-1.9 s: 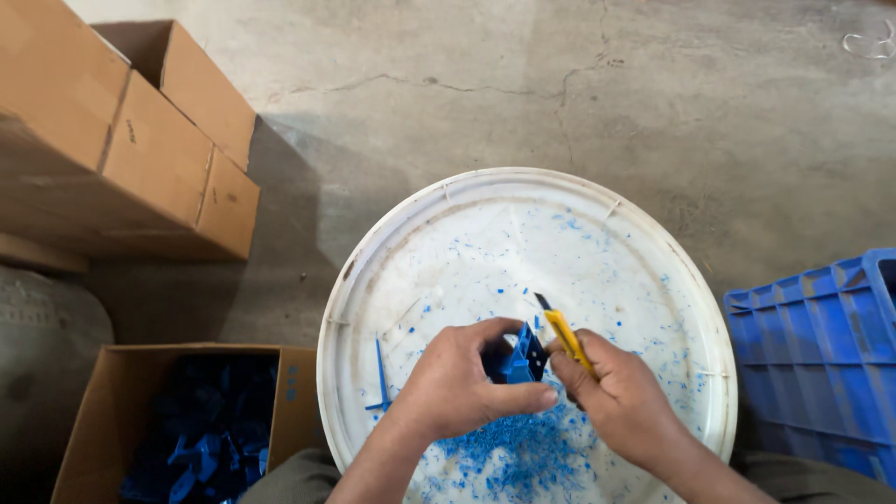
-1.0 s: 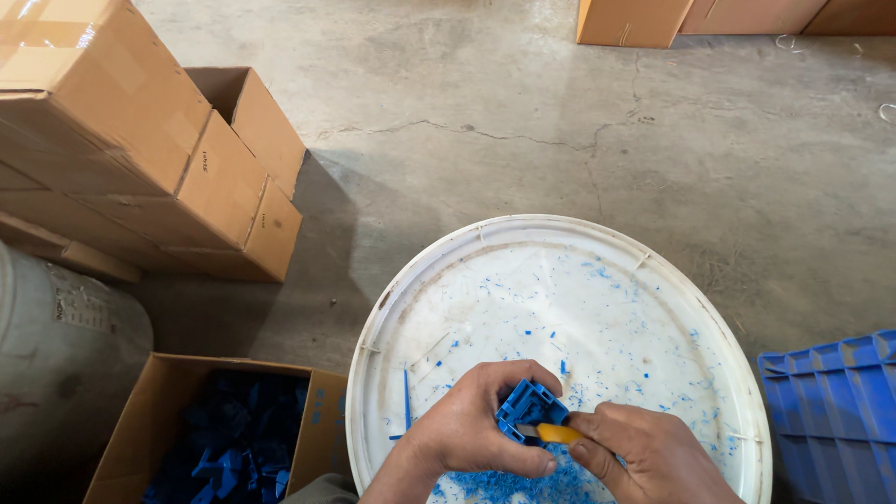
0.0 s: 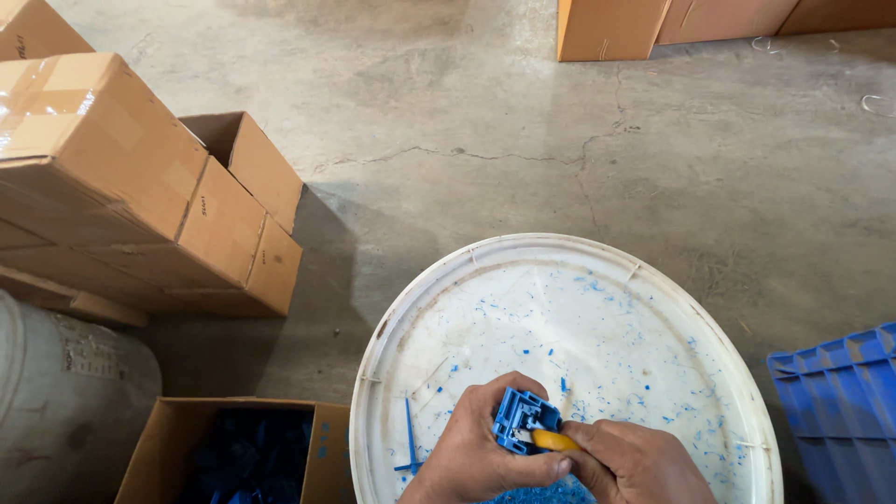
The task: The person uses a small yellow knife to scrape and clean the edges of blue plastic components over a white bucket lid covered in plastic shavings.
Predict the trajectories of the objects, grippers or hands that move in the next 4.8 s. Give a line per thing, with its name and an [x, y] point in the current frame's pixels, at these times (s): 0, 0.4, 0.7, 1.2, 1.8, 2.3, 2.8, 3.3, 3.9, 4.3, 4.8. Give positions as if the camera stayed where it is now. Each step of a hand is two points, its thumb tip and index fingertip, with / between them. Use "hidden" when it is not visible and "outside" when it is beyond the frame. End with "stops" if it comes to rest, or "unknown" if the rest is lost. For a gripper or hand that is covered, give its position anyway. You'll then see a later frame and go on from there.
small yellow utility knife: [556, 441] [559, 427] [557, 417] [564, 432] [562, 430] [562, 431] [559, 428] [566, 424] stops
left hand: [565, 463]/[551, 417] [573, 447]/[550, 407] [572, 439]/[546, 397] [553, 456]/[541, 402] [552, 454]/[543, 402] [554, 455]/[543, 402] [564, 449]/[546, 404] [545, 434]/[534, 397] [548, 443]/[547, 401] [549, 443]/[547, 397] [564, 451]/[548, 412]
right hand: [566, 464]/[563, 423] [572, 449]/[567, 409] [565, 436]/[562, 411] [568, 450]/[565, 429] [566, 448]/[563, 423] [566, 448]/[564, 427] [567, 445]/[564, 421] [579, 431]/[574, 421] [571, 433]/[575, 426] [569, 435]/[566, 417] [580, 444]/[561, 390]

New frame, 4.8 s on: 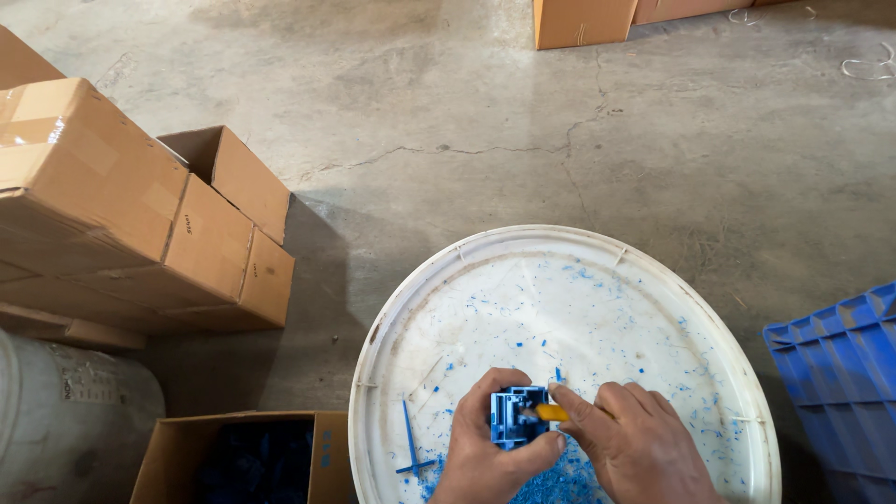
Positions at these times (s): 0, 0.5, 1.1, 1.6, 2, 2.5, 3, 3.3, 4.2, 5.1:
small yellow utility knife: [554, 413] [553, 410] [548, 418] [555, 409] [555, 411] [552, 415] [553, 416] [548, 422] [557, 431] [550, 430]
left hand: [554, 442]/[537, 405] [572, 436]/[534, 390] [566, 435]/[533, 394] [561, 427]/[532, 391] [560, 428]/[533, 392] [558, 431]/[534, 391] [559, 433]/[534, 395] [548, 438]/[525, 394] [541, 461]/[535, 403] [550, 454]/[531, 396]
right hand: [572, 434]/[550, 381] [570, 412]/[565, 424] [571, 433]/[559, 422] [565, 433]/[561, 423] [563, 428]/[554, 397] [567, 441]/[547, 387] [567, 439]/[546, 388] [555, 434]/[548, 413] [559, 451]/[555, 418] [559, 447]/[553, 415]

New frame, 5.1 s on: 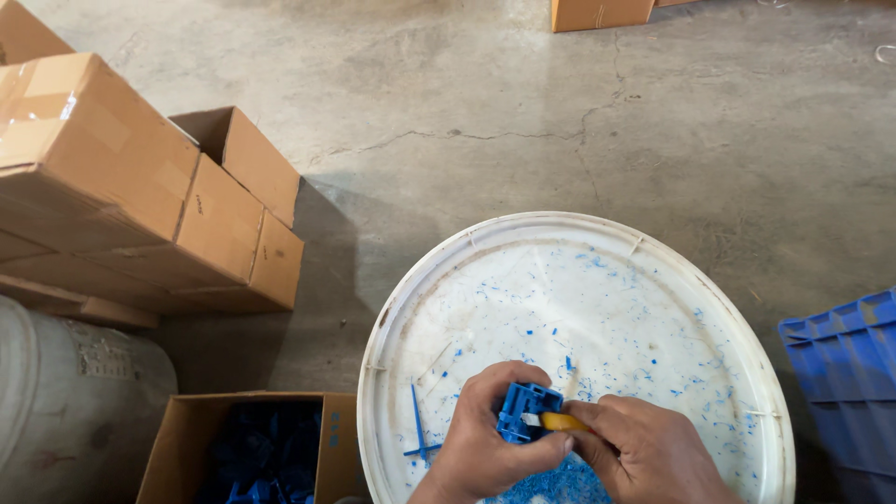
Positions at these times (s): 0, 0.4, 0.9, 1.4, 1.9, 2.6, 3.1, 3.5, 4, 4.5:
small yellow utility knife: [563, 421] [561, 421] [563, 434] [592, 390] [575, 414] [607, 396] [618, 376] [596, 388] [591, 400] [582, 412]
blue plastic component: [528, 413] [524, 412] [531, 417] [528, 405] [530, 407] [529, 403] [572, 398] [555, 393] [516, 389] [525, 403]
left hand: [563, 446]/[545, 387] [558, 448]/[543, 394] [564, 462]/[554, 400] [577, 460]/[545, 376] [574, 452]/[544, 380] [572, 443]/[540, 371] [555, 433]/[548, 361] [540, 364]/[546, 353] [529, 366]/[529, 357] [540, 381]/[530, 369]
right hand: [571, 439]/[566, 407] [571, 433]/[568, 414] [575, 446]/[569, 432] [608, 399]/[593, 419] [578, 424]/[583, 416] [596, 412]/[598, 408] [607, 395]/[607, 415] [592, 404]/[576, 388] [601, 408]/[588, 394] [586, 414]/[582, 412]

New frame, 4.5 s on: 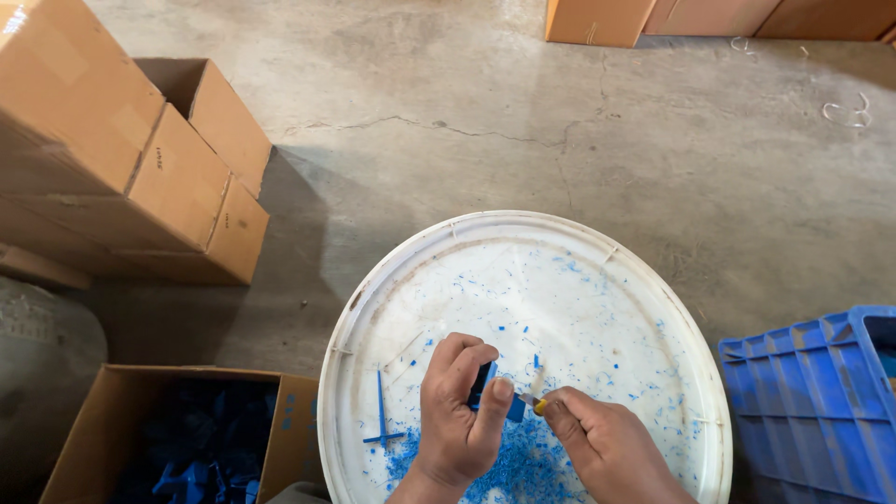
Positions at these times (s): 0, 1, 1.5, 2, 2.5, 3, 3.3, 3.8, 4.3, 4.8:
small yellow utility knife: [542, 407] [547, 395] [545, 400] [539, 409] [533, 449] [569, 413] [566, 424] [560, 433] [568, 418] [572, 421]
blue plastic component: [493, 395] [474, 377] [499, 388] [506, 397] [492, 385] [507, 410] [516, 427] [515, 429] [510, 419] [511, 423]
left hand: [511, 374]/[499, 362] [427, 330]/[475, 345] [469, 363]/[495, 360] [504, 384]/[503, 369] [474, 359]/[488, 355] [477, 343]/[510, 376] [497, 353]/[527, 391] [500, 357]/[529, 397] [487, 355]/[512, 389] [500, 355]/[518, 390]
right hand: [547, 410]/[541, 408] [549, 405]/[540, 382] [554, 404]/[546, 404] [544, 407]/[542, 417] [528, 464]/[522, 448] [537, 426]/[550, 406] [523, 444]/[548, 415] [524, 443]/[560, 434] [524, 443]/[538, 396] [543, 426]/[548, 432]

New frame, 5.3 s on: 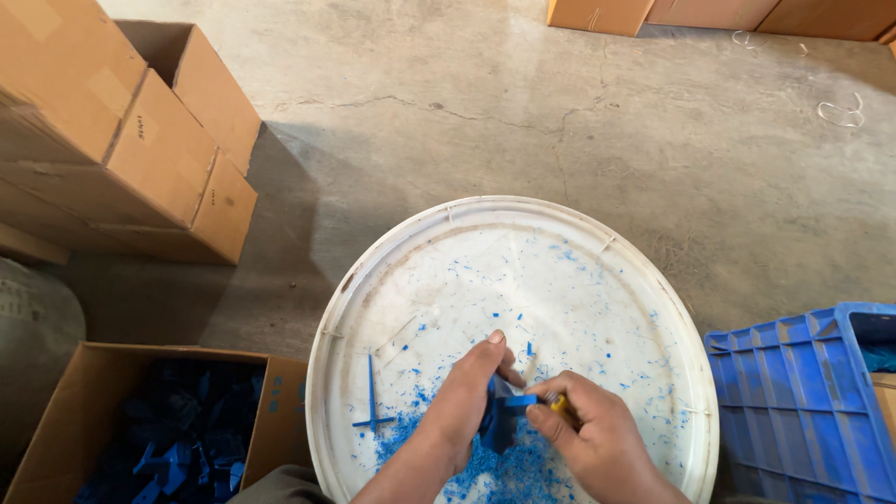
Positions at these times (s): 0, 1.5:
left hand: [492, 336]/[510, 367] [471, 320]/[498, 359]
right hand: [531, 414]/[535, 401] [504, 445]/[549, 419]

